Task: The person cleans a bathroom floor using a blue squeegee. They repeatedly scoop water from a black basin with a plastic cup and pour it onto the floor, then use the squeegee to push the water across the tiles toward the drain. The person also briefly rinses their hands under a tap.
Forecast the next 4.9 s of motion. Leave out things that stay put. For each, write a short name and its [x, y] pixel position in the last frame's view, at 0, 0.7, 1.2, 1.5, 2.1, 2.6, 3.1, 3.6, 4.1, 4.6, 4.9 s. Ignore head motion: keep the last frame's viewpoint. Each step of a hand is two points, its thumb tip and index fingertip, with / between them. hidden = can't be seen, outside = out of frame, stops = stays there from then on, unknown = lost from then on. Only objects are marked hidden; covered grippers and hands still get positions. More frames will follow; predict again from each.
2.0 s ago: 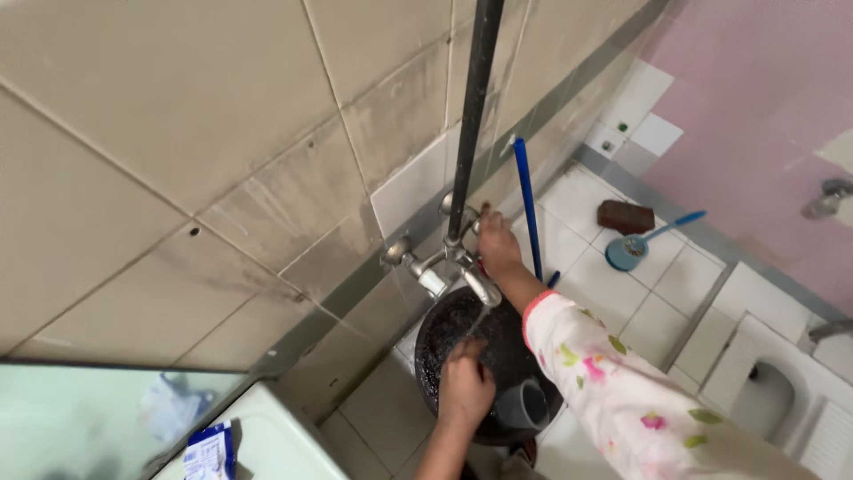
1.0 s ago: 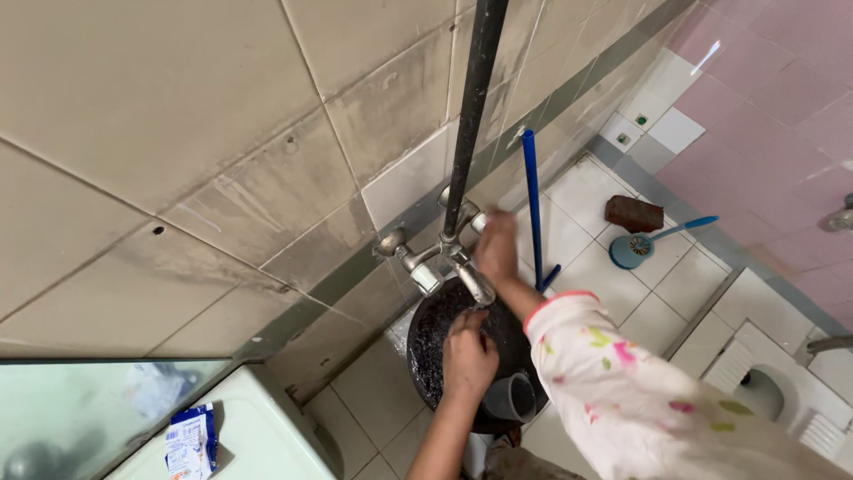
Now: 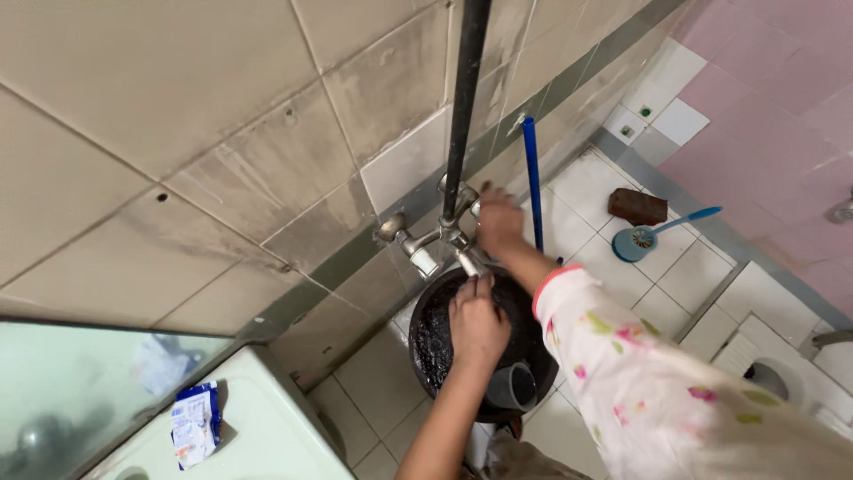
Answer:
blue long-handled squeegee: [534, 189] [534, 189] [534, 189] [534, 189] [534, 189] [534, 189] [534, 189] [503, 194] [633, 120] [695, 53] [682, 63]
white and chrome tap knob: [481, 209] [463, 227] [460, 217] [460, 217] [460, 217] [460, 217] [460, 217] [460, 217] [460, 217] hidden hidden
left hand: [495, 309]/[485, 272] [488, 306]/[479, 266] [503, 362]/[507, 334] [574, 373]/[574, 328] [670, 356]/[673, 321] [730, 307]/[745, 265] [630, 228]/[605, 206] [470, 154]/[445, 160] [659, 95]/[645, 84] [725, 38]/[716, 30] [687, 85]/[691, 75]
right hand: [487, 224]/[490, 185] [470, 242]/[465, 215] [578, 351]/[587, 337] [601, 371]/[610, 354] [676, 361]/[678, 339] [741, 300]/[746, 273] [729, 238]/[732, 210] [663, 164]/[659, 146] [612, 155]/[613, 140] [667, 86]/[668, 80] [657, 101]/[654, 94]

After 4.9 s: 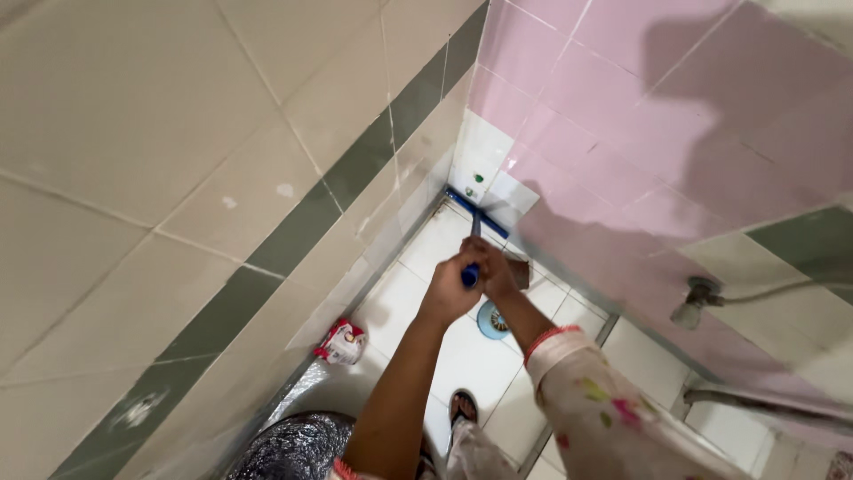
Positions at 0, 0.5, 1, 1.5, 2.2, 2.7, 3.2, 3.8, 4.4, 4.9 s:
blue long-handled squeegee: [475, 240] [444, 257] [456, 258] [424, 309] [456, 304] [484, 310] [468, 330] [459, 354] [445, 326] [469, 379]
left hand: [480, 277]/[482, 263] [438, 272]/[440, 284] [461, 283]/[462, 289] [404, 356]/[407, 357] [502, 353]/[486, 341] [564, 330]/[552, 329] [535, 362]/[525, 355] [537, 386]/[523, 391] [509, 379]/[498, 373] [545, 417]/[533, 420]
right hand: [466, 267]/[463, 256] [424, 286]/[422, 280] [444, 288]/[442, 277] [398, 355]/[405, 344] [458, 317]/[458, 316] [510, 318]/[493, 314] [476, 344]/[476, 329] [495, 380]/[478, 364] [449, 332]/[449, 337] [500, 394]/[477, 385]

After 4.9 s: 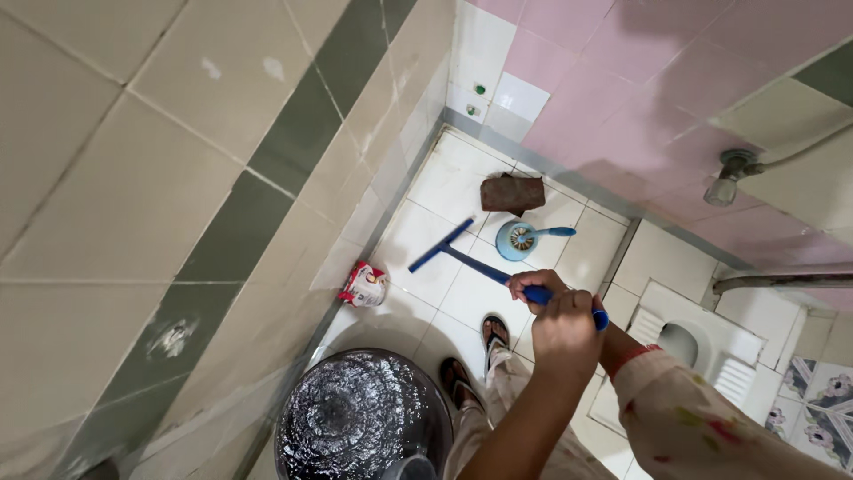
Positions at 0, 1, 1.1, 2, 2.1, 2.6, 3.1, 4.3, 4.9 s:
blue long-handled squeegee: [508, 280] [505, 289] [506, 324] [520, 300] [521, 293] [524, 300] [492, 241] [552, 253] [528, 296]
translucent plastic cup: [413, 469] [413, 469] [413, 469] outside [434, 472] [423, 420] [421, 254] [394, 278] [385, 458]
left hand: [595, 299]/[582, 304] [491, 383]/[481, 364] [510, 402]/[498, 381] outside outside [414, 448]/[397, 437] [404, 286]/[390, 281] [388, 323]/[359, 301] [448, 413]/[410, 385]
right hand: [542, 288]/[515, 288] [494, 282]/[499, 283] [497, 328]/[501, 327] [561, 262]/[571, 276] [575, 258]/[582, 274] [529, 279]/[532, 283] [480, 237]/[477, 234] [551, 250]/[541, 246] [534, 309]/[534, 305]

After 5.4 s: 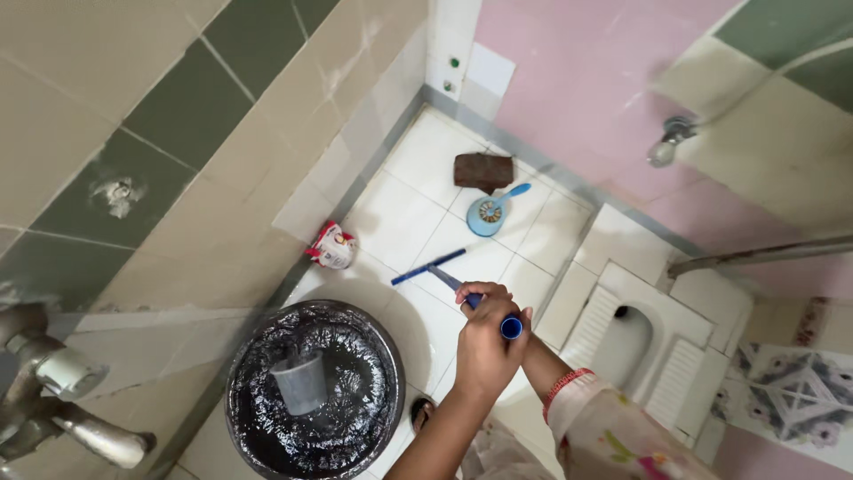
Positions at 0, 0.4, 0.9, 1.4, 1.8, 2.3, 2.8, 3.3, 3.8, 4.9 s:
blue long-handled squeegee: [464, 291] [580, 276] [545, 233] [483, 213] [446, 162] [397, 124] [393, 121] [470, 188] [593, 197] [595, 225]
light blue toilet brush in holder: [488, 213] [488, 213] [469, 202] [416, 176] [389, 111] [380, 81] [424, 110] stops
left hand: [529, 314]/[516, 313] [619, 305]/[605, 300] [596, 260]/[585, 252] [549, 225]/[536, 223] [486, 174]/[475, 170] [419, 121]/[416, 116] [396, 111]/[394, 111] [509, 215]/[496, 211] [627, 234]/[619, 227] [626, 249]/[620, 244]
right hand: [462, 304]/[459, 294] [611, 302]/[563, 281] [591, 262]/[532, 234] [527, 234]/[479, 223] [468, 180]/[440, 168] [404, 155]/[401, 141] [389, 139]/[389, 135] [463, 216]/[459, 218] [573, 215]/[573, 212] [560, 238]/[565, 234]

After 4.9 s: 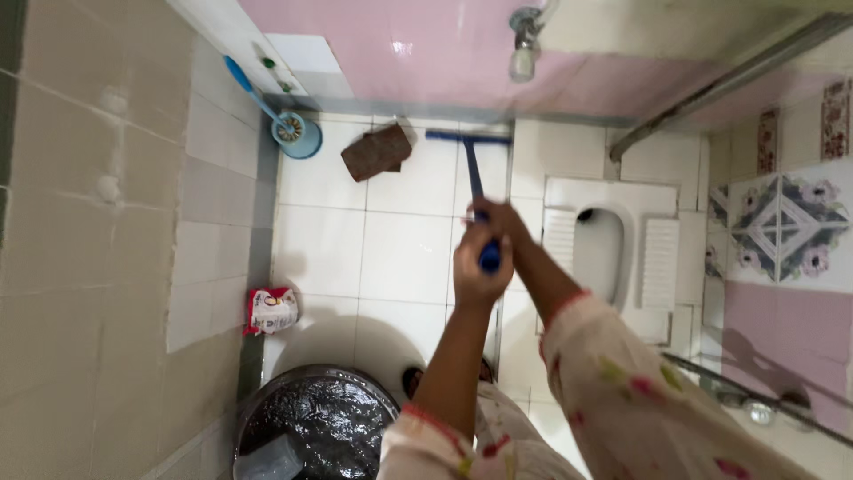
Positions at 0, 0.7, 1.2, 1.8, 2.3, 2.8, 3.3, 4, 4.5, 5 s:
blue long-handled squeegee: [480, 203] [364, 334] [275, 375] [265, 378] [246, 362] [214, 400] [268, 349] [280, 330] [338, 294] [382, 297]
red and white detergent packet: [272, 311] [272, 311] [272, 311] [265, 219] [287, 187] stops
left hand: [507, 236]/[500, 233] [381, 377]/[376, 371] [280, 411]/[278, 410] [263, 439]/[262, 438] [267, 399]/[263, 395] [195, 443]/[190, 435] [296, 362]/[284, 361] [306, 381]/[305, 368] [346, 315]/[342, 298] [407, 329]/[403, 315]
right hand: [464, 217]/[467, 211] [377, 342]/[375, 340] [296, 370]/[297, 364] [285, 378]/[280, 373] [259, 364]/[258, 358] [241, 390]/[236, 379] [302, 329]/[296, 325] [311, 341]/[306, 332] [350, 290]/[342, 281] [399, 307]/[392, 295]

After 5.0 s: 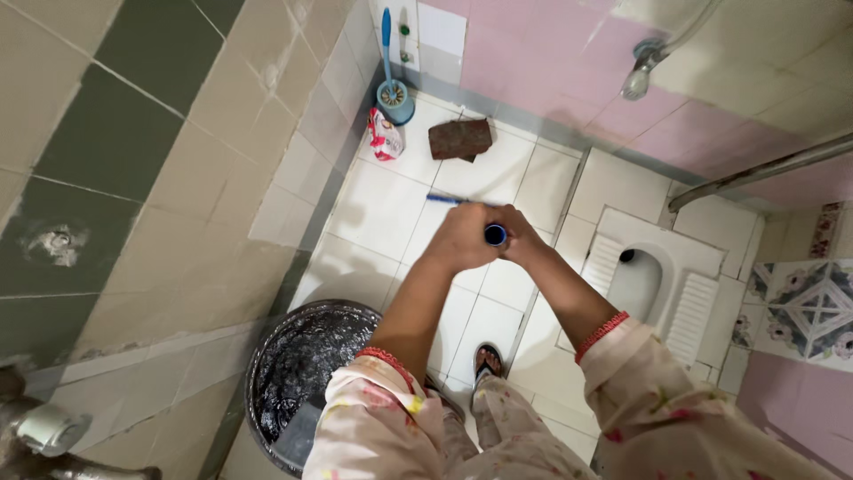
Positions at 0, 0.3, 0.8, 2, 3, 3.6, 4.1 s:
blue long-handled squeegee: [482, 220] [530, 198] [537, 230] [497, 329] [383, 279] [359, 293] [375, 295]
left hand: [509, 244]/[508, 232] [564, 220]/[565, 205] [574, 263]/[563, 260] [525, 384]/[508, 380] [420, 288]/[415, 285] [412, 274]/[401, 281] [436, 301]/[426, 306]
right hand: [482, 243]/[480, 230] [521, 216]/[525, 207] [548, 253]/[525, 248] [489, 361]/[482, 336] [413, 262]/[393, 279] [399, 269]/[381, 290] [398, 299]/[397, 297]

